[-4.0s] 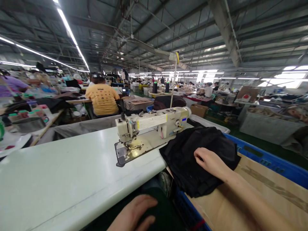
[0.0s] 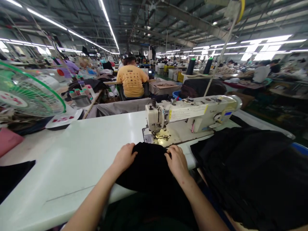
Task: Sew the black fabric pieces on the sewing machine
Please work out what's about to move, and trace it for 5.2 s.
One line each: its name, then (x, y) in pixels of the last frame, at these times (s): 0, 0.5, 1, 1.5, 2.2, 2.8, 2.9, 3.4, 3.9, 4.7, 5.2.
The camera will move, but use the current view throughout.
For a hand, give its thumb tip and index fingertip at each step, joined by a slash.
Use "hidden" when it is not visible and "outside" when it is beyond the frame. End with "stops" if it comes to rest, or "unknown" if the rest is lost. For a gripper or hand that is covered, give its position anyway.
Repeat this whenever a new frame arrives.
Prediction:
black fabric piece: (148, 168) (146, 171) (149, 169) (144, 171) (139, 174) (143, 175) (143, 175) (143, 176) (124, 166) (138, 164) (140, 163)
left hand: (136, 152)/(136, 150) (130, 159)/(129, 156) (127, 155)/(129, 153) (118, 155)/(122, 156) (116, 155)/(114, 158) (117, 156)/(106, 155) (117, 156)/(106, 156) (116, 157)/(105, 157) (119, 137)/(114, 137) (151, 137)/(151, 135) (151, 135)/(151, 132)
right hand: (167, 153)/(166, 155) (166, 149)/(166, 152) (169, 148)/(169, 150) (171, 152)/(171, 151) (168, 152)/(170, 149) (168, 146)/(169, 148) (168, 147)/(169, 148) (168, 147)/(169, 148) (159, 165)/(162, 160) (166, 174)/(161, 176) (168, 173)/(163, 174)

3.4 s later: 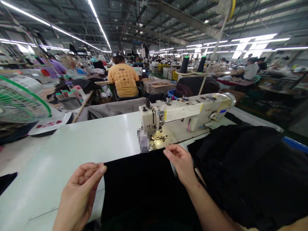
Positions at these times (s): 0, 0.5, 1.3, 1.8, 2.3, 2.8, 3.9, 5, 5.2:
black fabric piece: (139, 185) (118, 176) (134, 170) (136, 169) (136, 162) (133, 145) (122, 136) (118, 134) (118, 134)
black fabric piece: hidden hidden hidden hidden hidden hidden (236, 160) (177, 178) (157, 163)
left hand: (107, 167)/(95, 167) (110, 144)/(105, 145) (146, 140)/(146, 138) (147, 138)/(147, 135) (156, 184)/(162, 178) (153, 160)/(156, 156) (141, 147)/(144, 140) (153, 144)/(148, 152) (126, 140)/(124, 141)
right hand: (164, 151)/(166, 152) (156, 171)/(159, 165) (164, 179)/(158, 181) (166, 178)/(161, 179) (165, 176)/(158, 176) (159, 157)/(154, 156) (238, 175)/(239, 166) (200, 214)/(188, 143) (171, 162)/(170, 143)

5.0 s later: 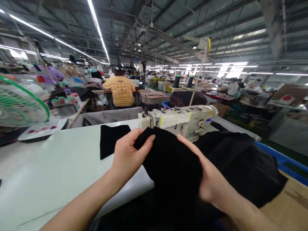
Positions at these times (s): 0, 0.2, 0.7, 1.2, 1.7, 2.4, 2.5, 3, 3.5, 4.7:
black fabric piece: (171, 170) (154, 159) (142, 128) (138, 185) (139, 178) (138, 174) (139, 174) (140, 173) (137, 175) (132, 173)
left hand: (153, 138)/(150, 145) (135, 134)/(131, 136) unknown
right hand: (184, 173)/(178, 138) (166, 151)/(165, 140) (175, 126)/(173, 121) (160, 178)/(161, 184) (153, 157)/(153, 158) (158, 151)/(159, 150) (160, 151)/(160, 149) (160, 149)/(162, 148) (160, 146)/(163, 146) (160, 176)/(155, 178)

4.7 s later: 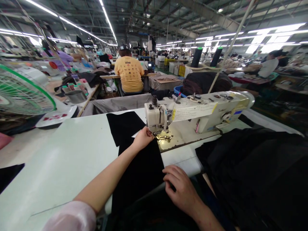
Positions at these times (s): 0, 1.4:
black fabric piece: (139, 168) (134, 133)
left hand: (151, 136)/(152, 134) (151, 143)/(156, 143)
right hand: (170, 180)/(164, 182) (159, 145)/(155, 143)

